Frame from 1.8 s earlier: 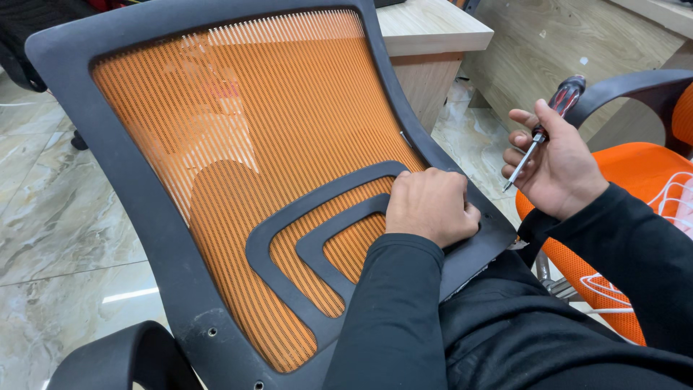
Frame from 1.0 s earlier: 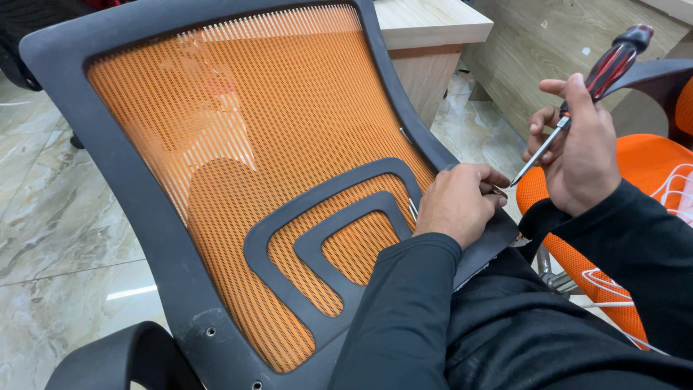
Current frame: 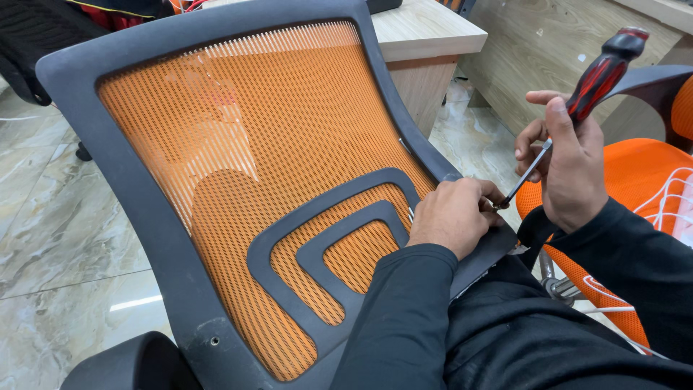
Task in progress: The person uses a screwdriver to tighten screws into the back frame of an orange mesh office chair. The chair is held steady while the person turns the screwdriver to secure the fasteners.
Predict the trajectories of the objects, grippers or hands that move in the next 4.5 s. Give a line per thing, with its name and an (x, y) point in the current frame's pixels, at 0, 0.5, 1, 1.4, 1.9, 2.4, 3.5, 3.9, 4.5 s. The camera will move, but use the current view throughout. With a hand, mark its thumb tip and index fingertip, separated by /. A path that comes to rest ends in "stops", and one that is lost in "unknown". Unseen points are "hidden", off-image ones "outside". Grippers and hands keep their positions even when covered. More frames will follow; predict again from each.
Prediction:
left hand: (499, 222)/(501, 202) (512, 215)/(498, 203) (513, 216)/(499, 208) (513, 218)/(499, 210) (513, 223)/(497, 215) stops
right hand: (559, 101)/(532, 101) (559, 104)/(535, 98) (562, 108)/(535, 101) (560, 111)/(534, 101) (556, 114)/(534, 98) (550, 115)/(524, 105) (549, 121)/(529, 105) (578, 118)/(520, 110) (554, 138)/(525, 112)

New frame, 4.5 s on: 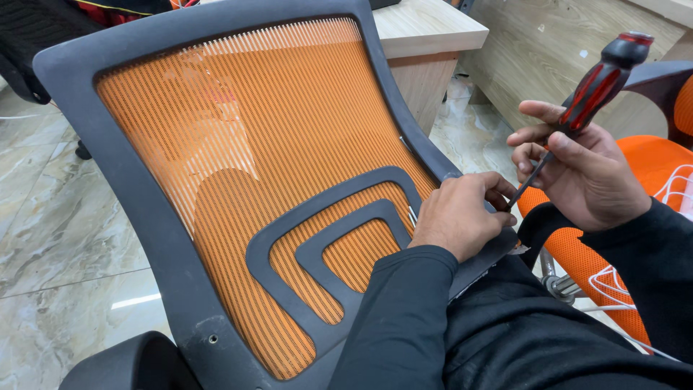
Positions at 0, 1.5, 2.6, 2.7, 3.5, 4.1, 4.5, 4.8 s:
red and black screwdriver: (574, 121) (562, 127) (569, 131) (561, 130) (571, 135) (575, 135) (568, 132) (568, 131)
left hand: (510, 221)/(512, 196) (508, 225)/(510, 204) (509, 229)/(499, 213) stops
right hand: (556, 136)/(526, 109) (551, 165)/(545, 114) (559, 168)/(559, 128) (566, 166)/(553, 121) (554, 177)/(559, 136) (557, 178)/(559, 129) (560, 170)/(555, 128) (566, 167)/(553, 122)

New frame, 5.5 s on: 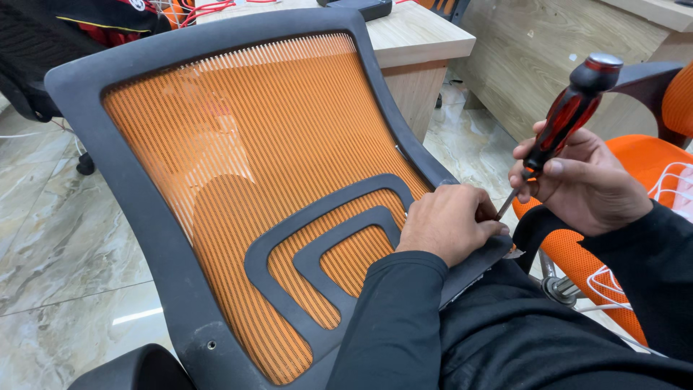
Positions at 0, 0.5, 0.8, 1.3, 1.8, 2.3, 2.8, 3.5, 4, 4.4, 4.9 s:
red and black screwdriver: (552, 135) (550, 136) (551, 136) (562, 140) (550, 138) (561, 135) (547, 137) (547, 134) (550, 136) (570, 140) (547, 126)
left hand: (501, 231)/(490, 222) (501, 232)/(493, 220) (499, 231)/(491, 219) (499, 231)/(487, 222) (504, 235)/(491, 221) (500, 232)/(502, 213) (497, 231)/(496, 217) (498, 233)/(489, 221) (500, 231)/(493, 221) (493, 228)/(501, 210) (497, 229)/(497, 219)
right hand: (551, 169)/(538, 130) (546, 173)/(536, 132) (555, 169)/(541, 134) (558, 172)/(542, 135) (552, 173)/(533, 136) (550, 172)/(533, 134) (541, 173)/(524, 136) (556, 168)/(532, 121) (554, 167)/(531, 123) (548, 166)/(523, 130) (515, 125)/(500, 122)

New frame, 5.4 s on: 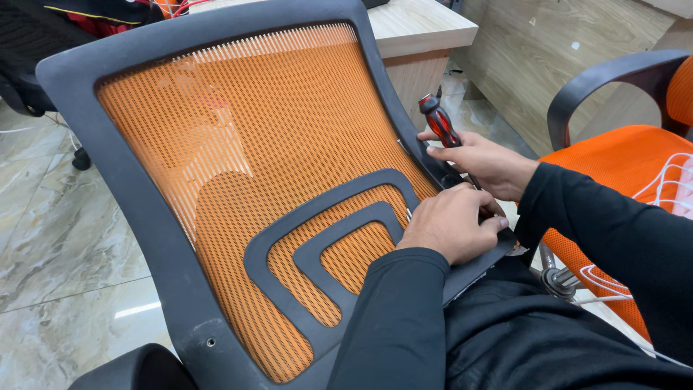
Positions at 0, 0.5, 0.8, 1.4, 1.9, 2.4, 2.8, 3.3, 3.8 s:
red and black screwdriver: (453, 145) (473, 120) (476, 115) (525, 97) (567, 126) (572, 132) (573, 133) (568, 132) (578, 133)
orange mesh chair backrest: (270, 181) (273, 168) (278, 158) (272, 166) (271, 169) stops
left hand: (502, 226)/(497, 218) (514, 225)/(501, 220) (503, 220)/(490, 214) (490, 221)/(480, 214) (490, 221)/(479, 213) (491, 219)/(483, 211) (499, 223)/(485, 211) (489, 219)/(497, 200) (489, 221)/(499, 200)
right hand: (428, 151)/(418, 140) (456, 128)/(444, 125) (457, 124)/(446, 122) (510, 76)/(489, 89) (540, 112)/(518, 124) (542, 123)/(518, 132) (543, 123)/(517, 131) (539, 146)/(518, 110) (559, 135)/(515, 118)

